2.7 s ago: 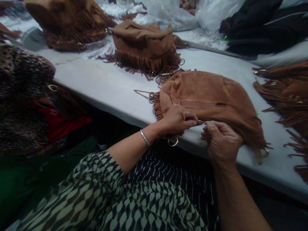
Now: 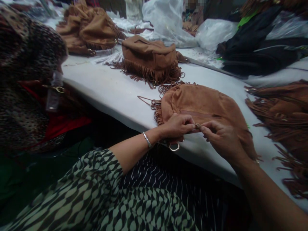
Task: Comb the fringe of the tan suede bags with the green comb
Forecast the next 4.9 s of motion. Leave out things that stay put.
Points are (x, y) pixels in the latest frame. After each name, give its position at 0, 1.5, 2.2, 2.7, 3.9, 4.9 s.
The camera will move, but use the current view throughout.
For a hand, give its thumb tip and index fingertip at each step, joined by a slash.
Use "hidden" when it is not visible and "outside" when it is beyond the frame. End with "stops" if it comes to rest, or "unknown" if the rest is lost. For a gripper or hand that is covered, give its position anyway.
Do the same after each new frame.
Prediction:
tan suede fringed bag: (202, 110) (205, 113) (204, 111) (204, 111) (204, 111) (212, 114)
left hand: (196, 126)/(192, 129) (197, 132)/(191, 135) (193, 127)/(190, 128) (192, 128)/(190, 128) (192, 130)/(190, 132) (265, 164)/(272, 160)
right hand: (200, 127)/(199, 130) (199, 129)/(195, 134) (198, 127)/(196, 131) (197, 128)/(196, 131) (208, 179)/(205, 182) (274, 170)/(279, 166)

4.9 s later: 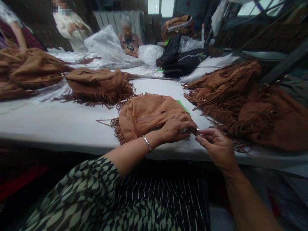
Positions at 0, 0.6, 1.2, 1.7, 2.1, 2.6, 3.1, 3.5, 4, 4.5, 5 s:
tan suede fringed bag: (153, 114) (148, 116) (150, 116) (141, 116) (138, 115) (138, 115) stops
left hand: (192, 135)/(195, 130) (189, 133)/(189, 135) (175, 143)/(172, 145) (158, 138)/(157, 142) (144, 131)/(147, 129) (150, 132)/(151, 136) (149, 137)/(151, 139) (151, 147)/(151, 150) (152, 146)/(151, 151) (157, 144)/(155, 150) (158, 144)/(159, 146)
right hand: (195, 137)/(199, 133) (194, 127)/(192, 127) (197, 144)/(187, 143) (172, 137)/(169, 137) (153, 133)/(156, 138) (153, 135)/(155, 141) (152, 139)/(154, 141) (154, 146)/(154, 148) (157, 148)/(156, 149) (158, 147)/(159, 149) (159, 148)/(162, 150)

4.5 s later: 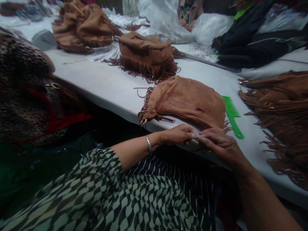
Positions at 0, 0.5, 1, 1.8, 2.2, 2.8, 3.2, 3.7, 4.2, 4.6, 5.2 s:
left hand: (198, 135)/(194, 139) (197, 135)/(197, 138) (195, 138)/(191, 139) (195, 135)/(192, 139) (199, 139)/(196, 143) (204, 132)/(204, 142) (211, 141)/(204, 146) (205, 142)/(203, 146) (201, 142)/(199, 145) (196, 138)/(193, 142) (115, 147)/(122, 139)
right hand: (202, 138)/(199, 141) (200, 140)/(201, 143) (194, 141)/(193, 143) (197, 139)/(200, 140) (203, 143)/(203, 141) (209, 145)/(208, 142) (207, 146)/(204, 142) (207, 148)/(205, 143) (206, 142)/(209, 137) (203, 141)/(205, 138) (209, 139)/(206, 143)

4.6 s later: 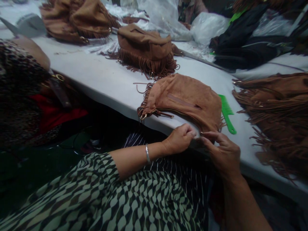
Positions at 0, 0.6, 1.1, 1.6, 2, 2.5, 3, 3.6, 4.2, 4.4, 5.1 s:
left hand: (195, 132)/(192, 137) (114, 143)/(121, 135) (201, 137)/(202, 134) (202, 134)/(202, 136) (198, 134)/(198, 136) (198, 141)/(196, 143) (194, 143)/(193, 145) (188, 146)/(184, 150) (192, 141)/(190, 157) (200, 143)/(198, 159) (199, 154)/(190, 159)
right hand: (202, 136)/(203, 133) (206, 133)/(203, 137) (208, 134)/(206, 138) (208, 134)/(206, 138) (207, 137)/(205, 138) (201, 141)/(200, 142) (192, 157)/(189, 153) (203, 146)/(199, 146) (203, 147)/(198, 146) (202, 147)/(198, 152) (202, 148)/(197, 145)

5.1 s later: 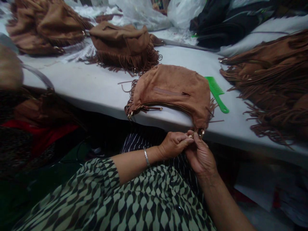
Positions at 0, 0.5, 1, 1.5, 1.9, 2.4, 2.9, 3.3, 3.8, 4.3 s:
left hand: (193, 140)/(186, 147) (189, 146)/(184, 148) (190, 146)/(184, 141) (186, 142)/(183, 143) (175, 130)/(173, 134) (185, 132)/(180, 144) (180, 136)/(180, 135) (187, 142)/(186, 141) (187, 143)/(184, 143) (183, 136)/(181, 138)
right hand: (195, 133)/(190, 132) (193, 134)/(191, 135) (189, 133)/(192, 137) (188, 133)/(191, 138) (189, 133)/(190, 136) (189, 133)/(188, 135) (189, 133)/(190, 138) stops

